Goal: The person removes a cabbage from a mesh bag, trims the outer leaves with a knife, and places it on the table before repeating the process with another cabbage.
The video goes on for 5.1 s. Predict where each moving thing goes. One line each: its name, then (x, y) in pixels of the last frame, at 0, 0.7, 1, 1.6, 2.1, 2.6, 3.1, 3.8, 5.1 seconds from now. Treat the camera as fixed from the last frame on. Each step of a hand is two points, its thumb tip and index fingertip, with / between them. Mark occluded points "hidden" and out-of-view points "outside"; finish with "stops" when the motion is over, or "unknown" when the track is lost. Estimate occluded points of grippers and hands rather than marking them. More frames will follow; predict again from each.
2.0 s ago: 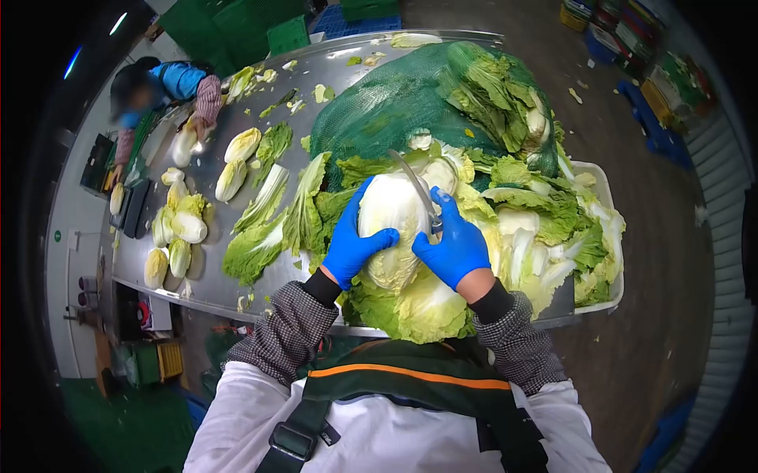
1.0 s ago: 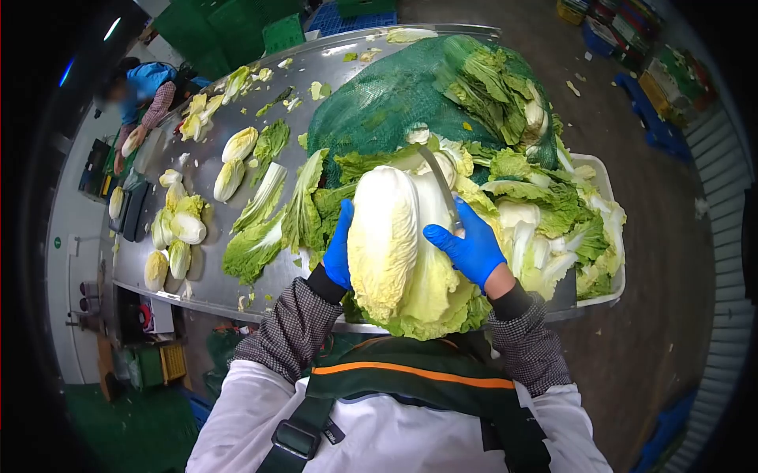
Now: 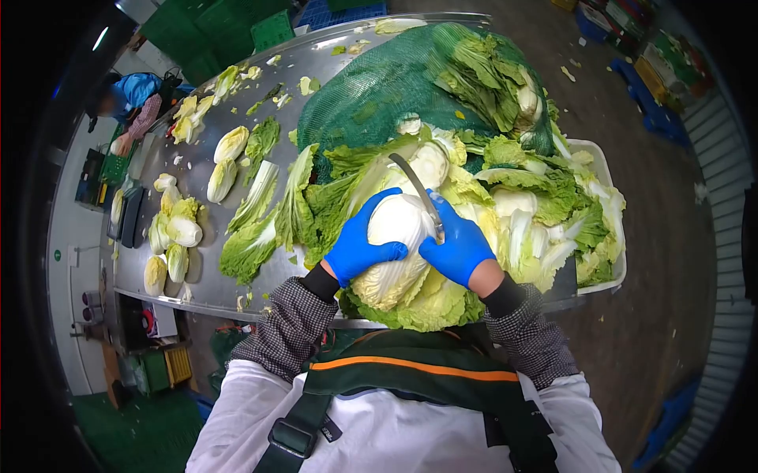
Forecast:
curved knife: (425, 196) (472, 186) (429, 167) (425, 179) (415, 190) (454, 198) (394, 168) (357, 198) (367, 206)
napa cabbage: (393, 248) (363, 235) (393, 222) (379, 229) (387, 234) (374, 251) (355, 203) (324, 249) (339, 243)
left hand: (407, 252)/(396, 193) (325, 194)/(368, 190) (348, 160)/(401, 165) (342, 184)/(384, 180) (381, 216)/(379, 186) (349, 209)/(387, 208) (334, 202)/(345, 168) (289, 230)/(326, 223) (338, 249)/(329, 203)
right hand: (423, 243)/(431, 194) (469, 222)/(464, 194) (408, 214)/(429, 169) (415, 209)/(415, 190) (411, 238)/(422, 187) (458, 223)/(457, 184) (372, 221)/(395, 179) (342, 243)/(354, 214) (360, 252)/(375, 202)

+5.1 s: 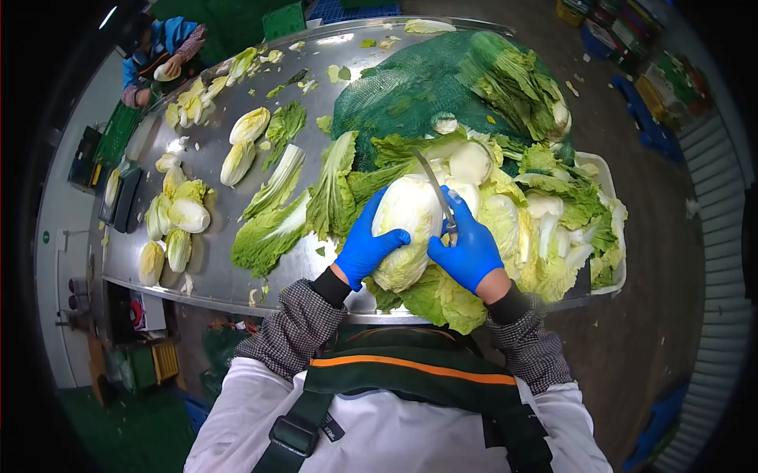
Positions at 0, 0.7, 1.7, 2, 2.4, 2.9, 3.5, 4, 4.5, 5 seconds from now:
curved knife: (439, 195) (437, 192) (419, 210) (472, 190) (430, 194) (432, 195) (432, 242) (385, 285) (471, 242) (540, 204)
napa cabbage: (406, 231) (402, 242) (384, 257) (384, 268) (396, 242) (391, 240) (290, 198) (210, 181) stops
green mesh bag: (432, 95) (432, 95) (432, 95) (432, 95) (432, 95) (432, 95) (432, 95) (432, 95) (432, 95) (497, 139)
pile of loose cabbage leaves: (474, 236) (474, 236) (474, 236) (474, 236) (474, 236) (474, 236) (474, 236) (465, 234) (540, 238) (593, 221)
left hand: (410, 236)/(390, 189) (405, 249)/(394, 194) (354, 222)/(386, 226) (348, 234)/(390, 217) (400, 236)/(394, 194) (376, 212)/(391, 195) (241, 182)/(273, 167) (427, 167)/(403, 142) (536, 209)/(535, 190) (556, 162)/(548, 135)
right hand: (431, 241)/(445, 192) (427, 236)/(441, 196) (448, 232)/(445, 218) (478, 215)/(479, 204) (429, 227)/(439, 212) (422, 230)/(431, 211) (415, 253)/(426, 223) (418, 296)/(405, 275) (521, 277)/(518, 269) (614, 246)/(621, 231)

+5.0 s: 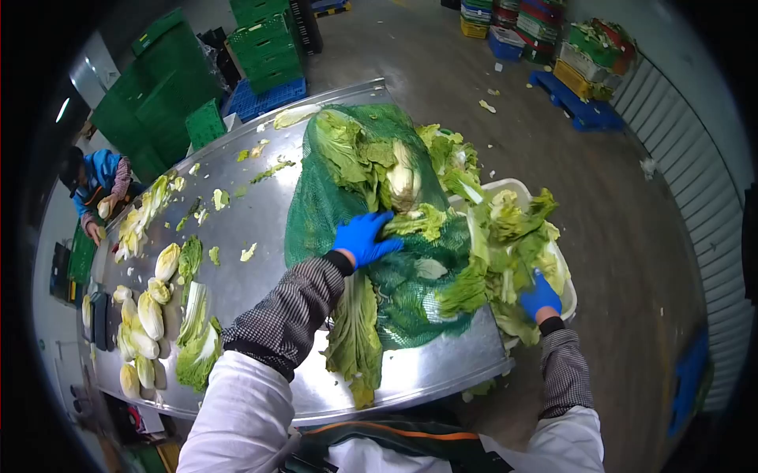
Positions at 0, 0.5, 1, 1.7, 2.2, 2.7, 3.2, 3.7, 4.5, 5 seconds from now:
curved knife: (389, 299) (454, 237) (421, 253) (418, 261) (350, 297) (351, 297) (343, 295) (344, 305) (345, 284) (363, 315)
napa cabbage: hidden hidden (335, 147) (290, 281) (312, 327) (312, 329) (310, 336) (305, 326) (311, 327) (314, 317)
green mesh bag: (361, 225) (320, 221) (310, 209) stops
left hand: (400, 244)/(389, 212) (216, 196)/(213, 189) (347, 129)/(352, 142) (272, 284)/(278, 270) (306, 354)/(286, 313) (311, 362)/(292, 322) (264, 319)/(266, 317) (303, 326)/(288, 306) (261, 312)/(256, 302) (324, 317)/(318, 295)
right hand: (529, 292)/(536, 270) (453, 262)/(457, 247) (417, 259)/(417, 250) (415, 282)/(418, 270) (364, 320)/(363, 304) (362, 304)/(363, 299) (346, 318)/(357, 301) (339, 330)/(349, 320) (330, 321)/(353, 298) (347, 348)/(361, 332)

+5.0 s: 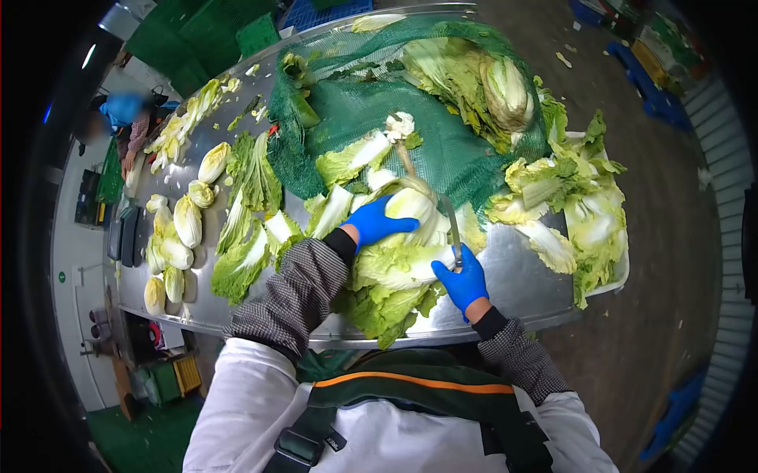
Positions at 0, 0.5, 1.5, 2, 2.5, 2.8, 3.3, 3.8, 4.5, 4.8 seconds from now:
curved knife: (454, 231) (397, 192) (433, 212) (394, 233) (413, 207) (408, 226) (390, 246) (397, 240) (395, 233) (452, 210)
napa cabbage: (400, 225) (372, 242) (362, 286) (379, 276) (381, 278) (380, 282) (375, 281) (376, 269) (375, 271) (362, 275)
left hand: (417, 225)/(405, 201) (361, 247)/(352, 196) (333, 245)/(371, 241) (373, 249)/(350, 214) (347, 219)/(391, 219) (385, 281)/(374, 234) (390, 311)/(358, 231) (373, 273)/(361, 222) (377, 268)/(362, 229) (337, 268)/(350, 241)
right hand: (432, 264)/(446, 249) (401, 245)/(421, 180) (434, 248)/(445, 218) (411, 279)/(414, 227) (405, 258)/(423, 216) (414, 261)/(413, 247) (430, 262)/(430, 250) (396, 275)/(409, 214) (403, 277)/(416, 231) (445, 249)/(452, 221)

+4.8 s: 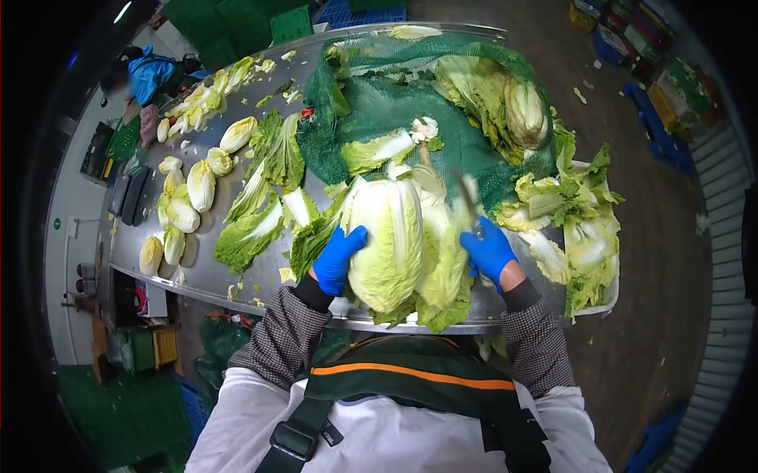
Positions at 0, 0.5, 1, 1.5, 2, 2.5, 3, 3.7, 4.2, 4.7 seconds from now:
curved knife: (468, 203) (432, 200) (531, 195) (439, 192) (451, 199) (471, 183) (442, 205) (484, 205) (494, 177) (341, 177)
napa cabbage: (385, 244) (396, 255) (358, 230) (406, 241) (396, 248) (408, 269) (400, 253) (404, 258) (449, 213) (274, 186)
left hand: (365, 231)/(377, 213) (386, 236)/(387, 209) (324, 208)/(353, 193) (387, 215)/(389, 194) (356, 213)/(397, 210) (399, 237)/(415, 229) (372, 214)/(411, 214) (418, 223)/(443, 224) (376, 178)/(412, 167) (238, 193)/(258, 184)
right hand: (458, 237)/(465, 215) (425, 245)/(434, 205) (490, 243)/(503, 198) (419, 231)/(440, 201) (443, 231)/(459, 206) (459, 205)/(463, 195) (430, 246)/(438, 222) (479, 248)/(473, 219) (481, 198)/(470, 188) (336, 207)/(338, 200)

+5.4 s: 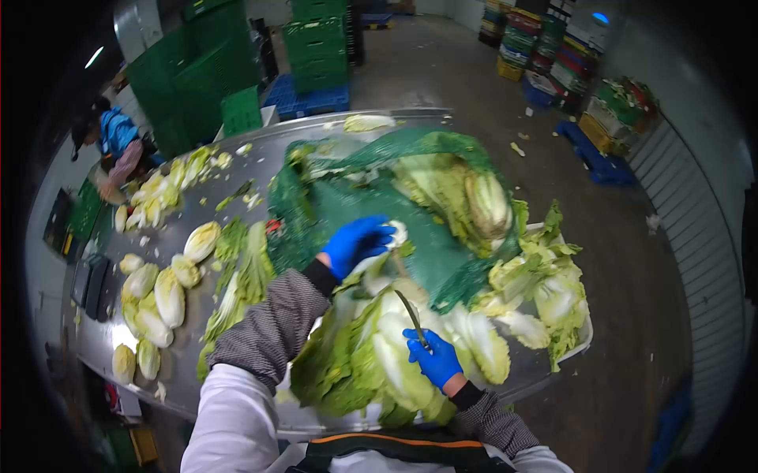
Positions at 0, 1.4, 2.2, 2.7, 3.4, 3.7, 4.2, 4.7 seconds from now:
curved knife: (415, 319) hidden (472, 243) (484, 296) (465, 313) (457, 305) (469, 298) (490, 340)
napa cabbage: (481, 206) (476, 204) (427, 241) (409, 321) (422, 314) (418, 312) (419, 320) (420, 304)
left hand: (372, 222)/(386, 218) (478, 186)/(489, 207) (401, 257)/(413, 253) (406, 349)/(422, 307) (427, 340)/(409, 302) (422, 335)/(400, 296) (405, 303)/(397, 302) (443, 315)/(420, 281)
right hand: (412, 343)/(409, 334) (507, 210)/(510, 213) (459, 267)/(460, 256) (479, 322)/(475, 312) (467, 328)/(467, 322) (459, 316)/(459, 315) (456, 321)/(471, 308) (479, 367)/(487, 358)

